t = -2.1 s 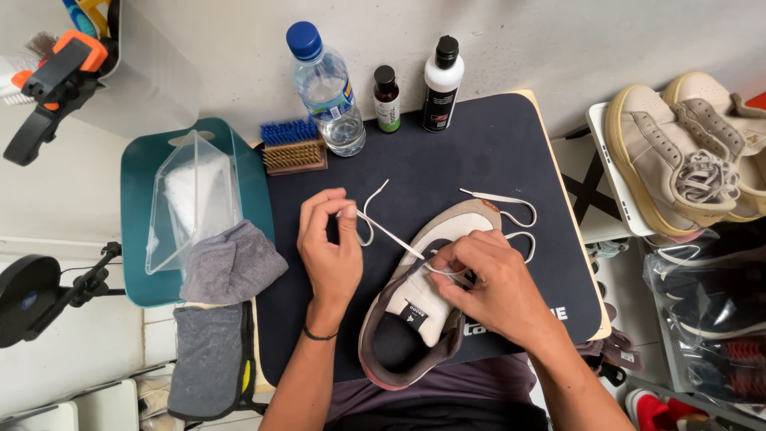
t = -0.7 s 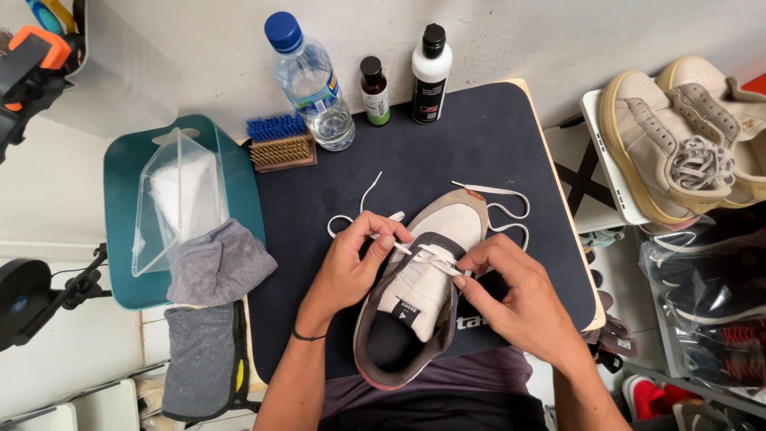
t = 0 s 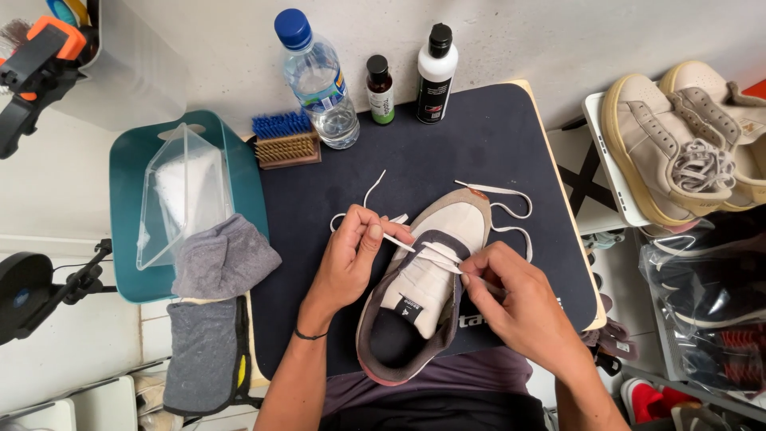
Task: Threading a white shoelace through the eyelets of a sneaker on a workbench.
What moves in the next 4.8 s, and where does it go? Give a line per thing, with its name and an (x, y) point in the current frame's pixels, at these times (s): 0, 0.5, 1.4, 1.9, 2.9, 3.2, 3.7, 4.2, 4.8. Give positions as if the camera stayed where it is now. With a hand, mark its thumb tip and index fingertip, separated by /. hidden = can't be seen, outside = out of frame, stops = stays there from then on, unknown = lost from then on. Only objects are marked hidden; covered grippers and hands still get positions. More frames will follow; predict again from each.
white and grey sneaker: (423, 285) (423, 286) (422, 265) (422, 247) (412, 237) (408, 236) stops
white shoelace: (429, 255) (435, 256) (437, 242) (442, 249) (447, 269) (452, 244) (438, 219) (430, 200) (424, 203)
left hand: (379, 225)/(380, 236) (378, 223)/(384, 233) (396, 246)/(391, 245) (431, 262)/(425, 258) (442, 250)/(427, 248) (467, 260)/(443, 257) (443, 222)/(427, 218) (426, 153)/(403, 165) (410, 138)/(393, 143)
right hand: (471, 278)/(467, 283) (473, 290)/(476, 290) (473, 290)/(473, 294) (459, 303)/(471, 311) (463, 308)/(474, 323) (469, 249)/(464, 258) (463, 188)/(435, 205) (439, 250)/(417, 247) (441, 258)/(440, 266)

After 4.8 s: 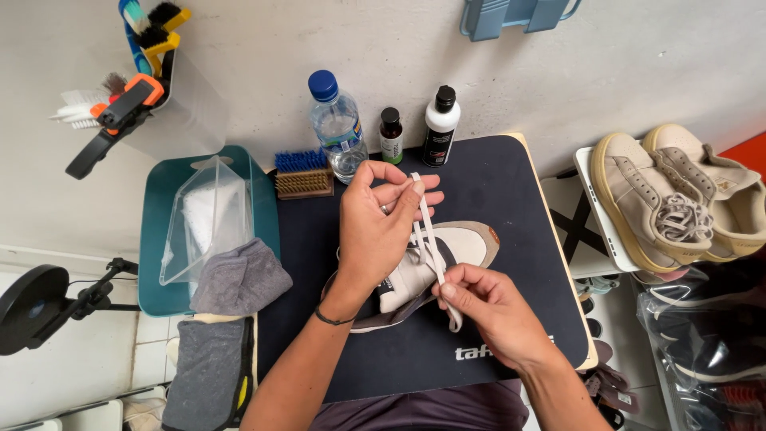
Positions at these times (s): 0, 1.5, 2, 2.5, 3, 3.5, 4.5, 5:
white shoelace: (427, 237) (432, 222) (419, 227) (423, 230) (426, 234) (430, 239) (438, 257) (437, 258)
left hand: (418, 181)/(403, 185) (435, 260)/(437, 251) (422, 260)/(422, 253) (430, 267)/(424, 256) (435, 269)/(427, 260) (437, 274)/(434, 266) (434, 284)/(431, 264) (433, 283)/(430, 265)
right hand: (441, 288)/(439, 295) (430, 176)/(427, 190) (446, 255)/(443, 254) (444, 282)/(440, 270) (443, 289)/(450, 277) (442, 286)/(447, 278) (456, 305)/(457, 288) (449, 352)/(457, 353)

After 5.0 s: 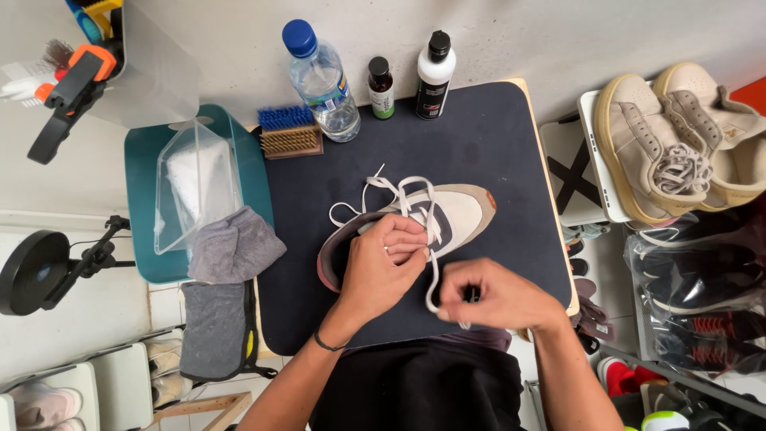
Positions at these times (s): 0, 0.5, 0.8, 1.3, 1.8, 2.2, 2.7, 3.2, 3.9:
white shoelace: (429, 227) (433, 238) (428, 242) (427, 236) (424, 232) (427, 241) (429, 241) (430, 243) (422, 228)
left hand: (424, 253)/(422, 234) (425, 251)/(421, 234) (424, 250)/(422, 230) (422, 245)/(416, 227) (422, 245)/(413, 225) (422, 248)/(406, 225) (423, 244)/(409, 227) (427, 256)/(418, 234) (377, 231)/(378, 213)
right hand: (439, 315)/(447, 316) (440, 313)/(451, 317) (430, 265)/(430, 277) (431, 252)/(438, 272) (430, 250)/(433, 271) (446, 286)/(453, 297) (462, 303)/(467, 313) (437, 284)/(445, 292) (440, 249)/(439, 267)

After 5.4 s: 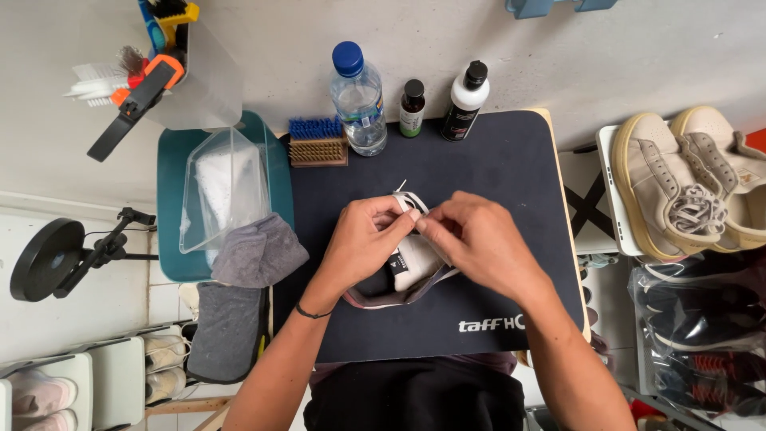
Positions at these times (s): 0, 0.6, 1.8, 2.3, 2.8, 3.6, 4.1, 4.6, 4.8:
white and grey sneaker: (413, 261) (422, 260) (425, 252) (425, 252) (425, 252) (425, 249) (424, 251) stops
white shoelace: (410, 210) (425, 223) (438, 240) (440, 233) (448, 250) (425, 226) (422, 222) stops
left hand: (413, 218)/(410, 232) (445, 224)/(439, 240) (392, 176)/(417, 185) (479, 270)/(486, 290) (487, 294)/(471, 315) (409, 222)/(419, 221) (407, 222)/(416, 224) (410, 225)/(415, 229) (414, 227)/(417, 230)
right hand: (423, 224)/(428, 228) (439, 252)/(437, 242) (482, 306)/(486, 308) (474, 241)/(483, 275) (480, 206)/(467, 211) (438, 246)/(432, 247) (433, 240)/(430, 247) (425, 238)/(430, 248) (423, 242)/(430, 250)

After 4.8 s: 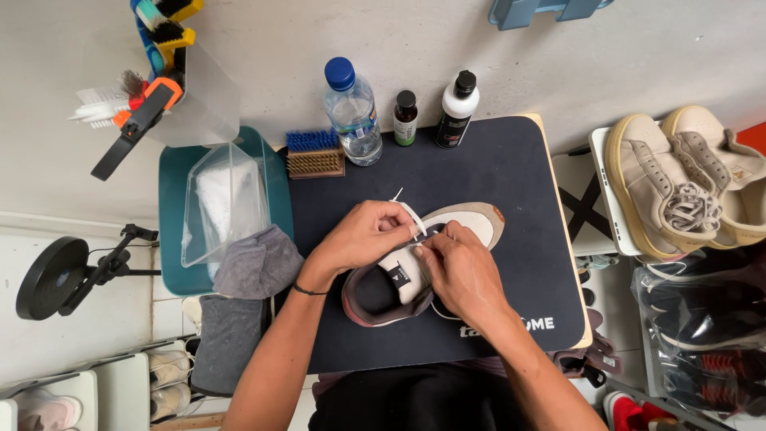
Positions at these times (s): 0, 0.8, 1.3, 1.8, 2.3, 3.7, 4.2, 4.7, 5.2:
white shoelace: (418, 229) (412, 243) stops
left hand: (411, 235)/(414, 237) (376, 210)/(387, 212) (375, 224)/(385, 226) (397, 242)/(405, 246) (408, 250)/(409, 237) (401, 247)/(405, 248) (404, 251)/(410, 244) (389, 236)/(400, 246) (371, 234)/(386, 240)
right hand: (421, 249)/(427, 257) (429, 268)/(430, 258) (436, 272)/(433, 258) (438, 268)/(434, 253) (440, 260)/(432, 251) (441, 246)/(436, 235) (439, 250)/(434, 247) (445, 261)/(444, 257) (442, 272)/(447, 260)

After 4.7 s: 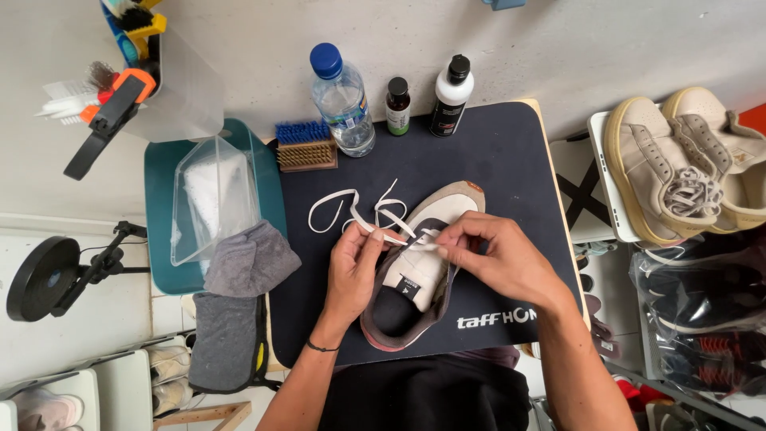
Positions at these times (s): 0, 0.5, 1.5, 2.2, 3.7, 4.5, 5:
white and grey sneaker: (421, 265) (421, 265) (419, 264) (419, 265) (422, 260) (408, 231) (414, 236)
white shoelace: (407, 235) (406, 238) (398, 228) (405, 238) (420, 238) (417, 246) (425, 249)
left hand: (381, 229)/(393, 239) (362, 227)/(378, 233) (414, 243)/(407, 239) (387, 233)/(387, 243) (444, 347)/(427, 323) (406, 287)/(399, 265) (412, 255)/(402, 274)
right hand: (438, 253)/(437, 249) (435, 265)/(440, 252) (420, 251)/(425, 258) (451, 247)/(454, 245) (491, 219)/(484, 218) (456, 357)/(434, 348) (468, 358)/(448, 347)

